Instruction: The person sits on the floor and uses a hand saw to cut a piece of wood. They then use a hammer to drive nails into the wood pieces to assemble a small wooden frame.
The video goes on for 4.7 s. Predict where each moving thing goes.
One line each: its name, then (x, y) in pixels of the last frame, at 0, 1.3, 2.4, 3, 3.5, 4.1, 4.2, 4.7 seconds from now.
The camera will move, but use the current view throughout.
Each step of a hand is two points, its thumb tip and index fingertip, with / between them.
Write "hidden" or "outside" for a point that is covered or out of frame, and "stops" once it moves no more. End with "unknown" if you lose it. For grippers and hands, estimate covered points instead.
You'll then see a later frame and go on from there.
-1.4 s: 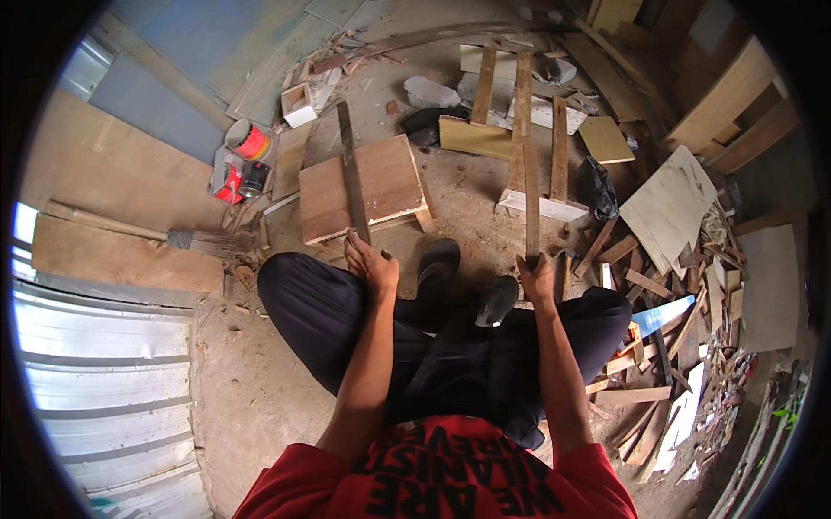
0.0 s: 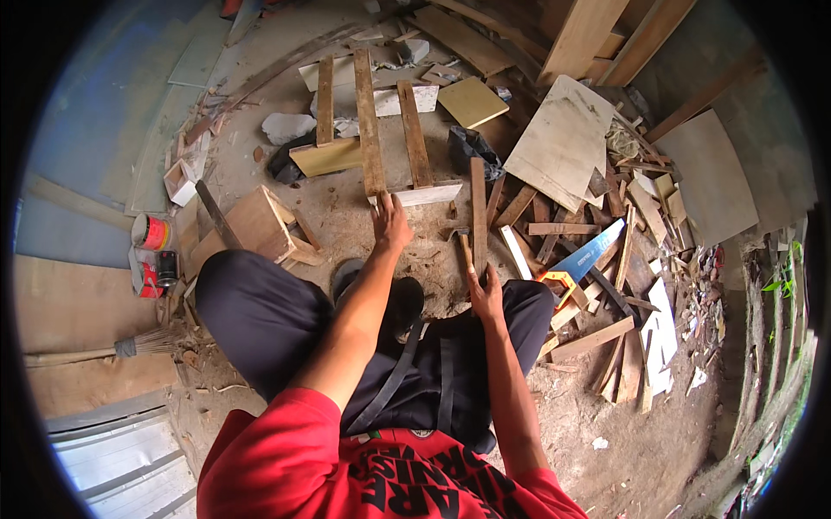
narrow brown wooden slat: (478, 217) (478, 206) (450, 181) (459, 168) (444, 172) (444, 177) (441, 166) (424, 156)
slatted wooden frame: (371, 136) (369, 171) (366, 168) (364, 167) (372, 170) (378, 172) (376, 162) (361, 154)
left hand: (404, 227)/(390, 195) (400, 247)/(402, 247) (417, 226)/(401, 224) (376, 216)/(364, 212) (378, 212)/(375, 235) (382, 208)/(377, 232) (377, 196)/(372, 222) (367, 187)/(364, 212)
right hand: (470, 266)/(478, 262) (465, 250)/(465, 262) (444, 219)/(460, 220) (434, 218)/(448, 218) (426, 212)/(444, 211) (427, 213)/(444, 216) (423, 203)/(439, 207) (410, 191)/(426, 195)

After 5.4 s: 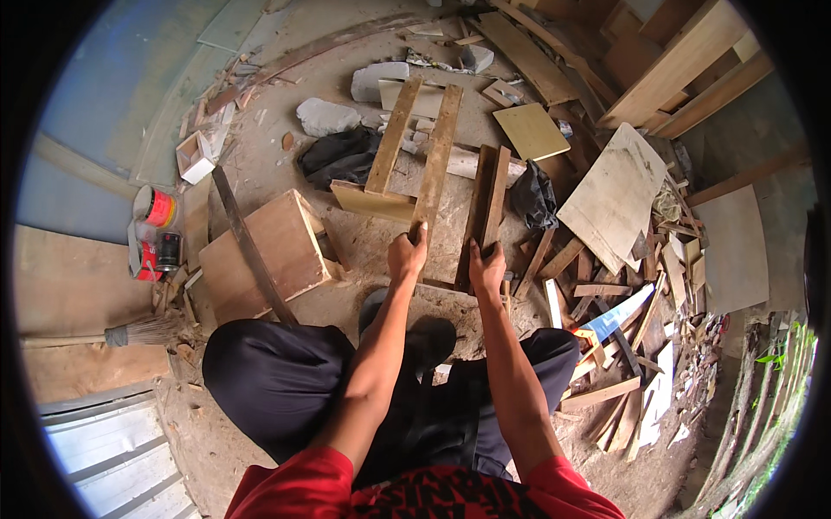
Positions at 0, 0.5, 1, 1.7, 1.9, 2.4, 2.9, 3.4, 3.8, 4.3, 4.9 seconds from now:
narrow brown wooden slat: (496, 201) (490, 190) (496, 220) (490, 197) (491, 197) (488, 214) (504, 215) (504, 228) (501, 227) (506, 230) (509, 232)
slatted wooden frame: (432, 184) (425, 175) (428, 202) (424, 185) (422, 180) (419, 188) (419, 183) (420, 188) (415, 186) (422, 198) (421, 192)
left hand: (424, 223)/(413, 244) (420, 213)/(408, 232) (423, 248)/(412, 266) (421, 228)/(412, 248) (423, 221)/(413, 241) (415, 228)/(401, 243) (413, 227)/(400, 243) (413, 226)/(400, 243) (415, 230)/(392, 227) (473, 293)/(477, 277) (468, 298)/(482, 273)
right hand: (472, 240)/(484, 246) (467, 226)/(483, 229) (473, 260)/(489, 264) (472, 240)/(485, 245) (470, 231)/(485, 234) (469, 248)/(486, 249) (487, 252)/(500, 257) (492, 280)/(503, 273) (498, 284)/(501, 277) (483, 298)/(500, 284) (488, 299)/(501, 291)

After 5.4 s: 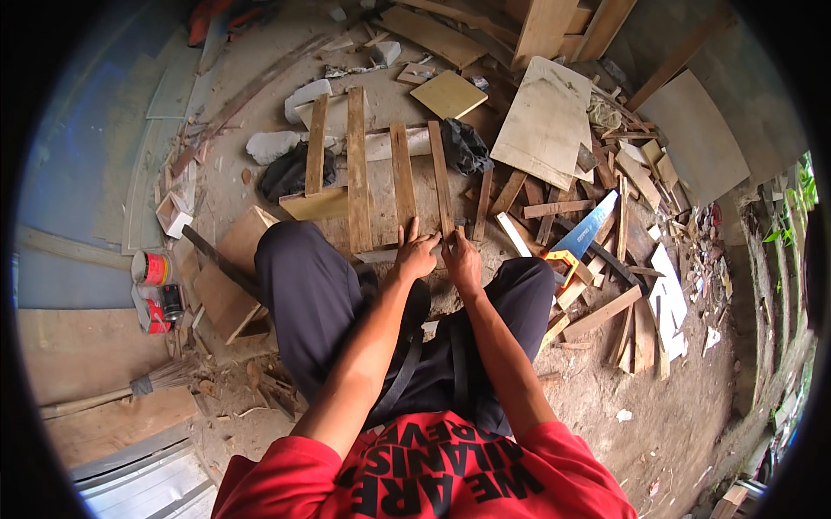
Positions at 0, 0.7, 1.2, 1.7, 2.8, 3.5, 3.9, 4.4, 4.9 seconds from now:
left hand: (430, 252)/(437, 232) (452, 212)/(433, 218) (447, 214)/(430, 213) (446, 212)/(433, 211) (449, 211)/(435, 215) (449, 212)/(431, 214) (448, 213)/(434, 192) (453, 222)/(440, 191) (440, 207)/(422, 182)

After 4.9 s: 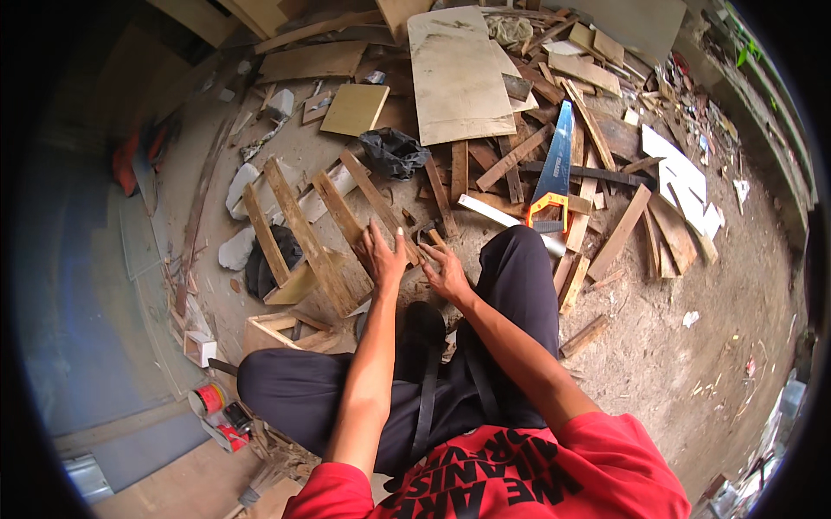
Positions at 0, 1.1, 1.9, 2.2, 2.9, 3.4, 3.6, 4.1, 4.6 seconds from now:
left hand: (398, 230)/(369, 216) (357, 158)/(345, 156) (361, 156)/(348, 153) (355, 168)/(340, 155) (365, 254)/(343, 246) (347, 246)/(332, 242) (329, 226)/(318, 221) (317, 181)/(308, 176) (382, 226)/(378, 202)
right hand: (419, 261)/(424, 243) (420, 272)/(431, 253) (421, 271)/(432, 253) (418, 267)/(429, 249) (421, 242)/(439, 220) (396, 210)/(415, 206) (360, 183)/(381, 173) (400, 155)/(416, 146) (432, 163)/(442, 158)

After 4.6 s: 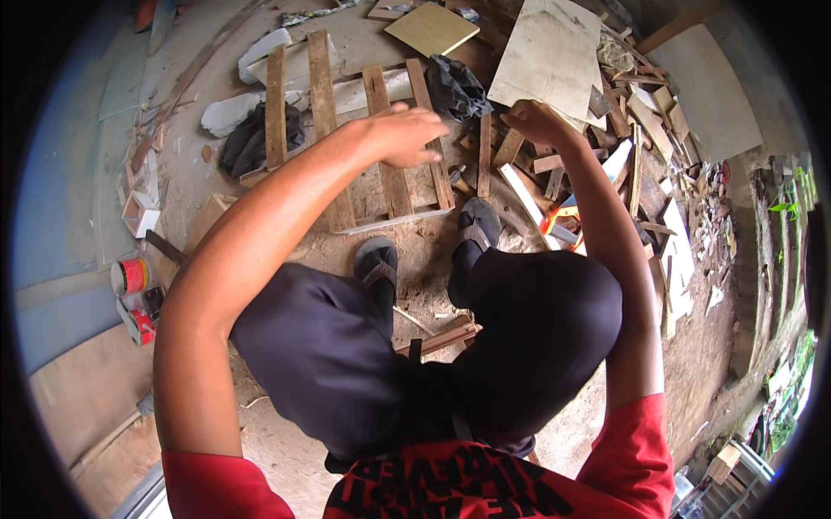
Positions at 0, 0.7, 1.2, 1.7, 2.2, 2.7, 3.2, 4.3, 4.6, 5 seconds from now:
small metal nail: hidden hidden hidden hidden hidden (463, 104) (463, 102) (456, 122) (460, 119) (423, 88)
left hand: (432, 153)/(436, 127) (419, 133)/(412, 100) (414, 129)/(408, 99) (409, 128)/(405, 103) stops
right hand: (502, 120)/(510, 120) (460, 103)/(454, 101) (456, 111)/(454, 94) (458, 106)/(447, 98) (465, 105)/(463, 105) (479, 85)/(468, 93) (475, 88)/(467, 94) (467, 122)/(464, 121) (471, 120)/(470, 127) (461, 202)/(466, 197)

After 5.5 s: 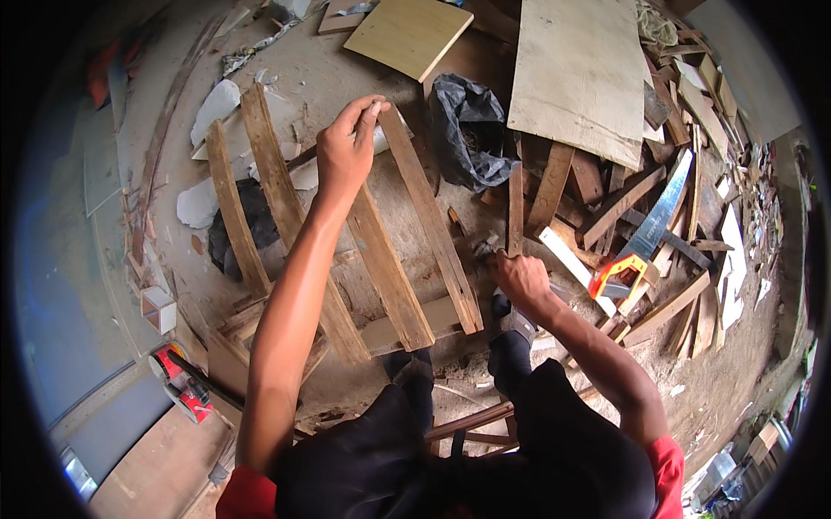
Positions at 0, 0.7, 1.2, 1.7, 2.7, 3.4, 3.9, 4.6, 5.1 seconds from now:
claw hammer with wooden handle: (509, 266) (495, 257) (503, 241) (508, 232) (410, 113) (421, 121) (431, 104) (429, 105) (425, 115)
right hand: (495, 269)/(503, 263) (489, 250)/(500, 247) (506, 240)/(513, 214) (516, 208)/(505, 212) (427, 152)/(430, 113) (436, 151)/(439, 116) (437, 139)/(442, 101) (433, 144)/(436, 106) (437, 152)/(439, 114)

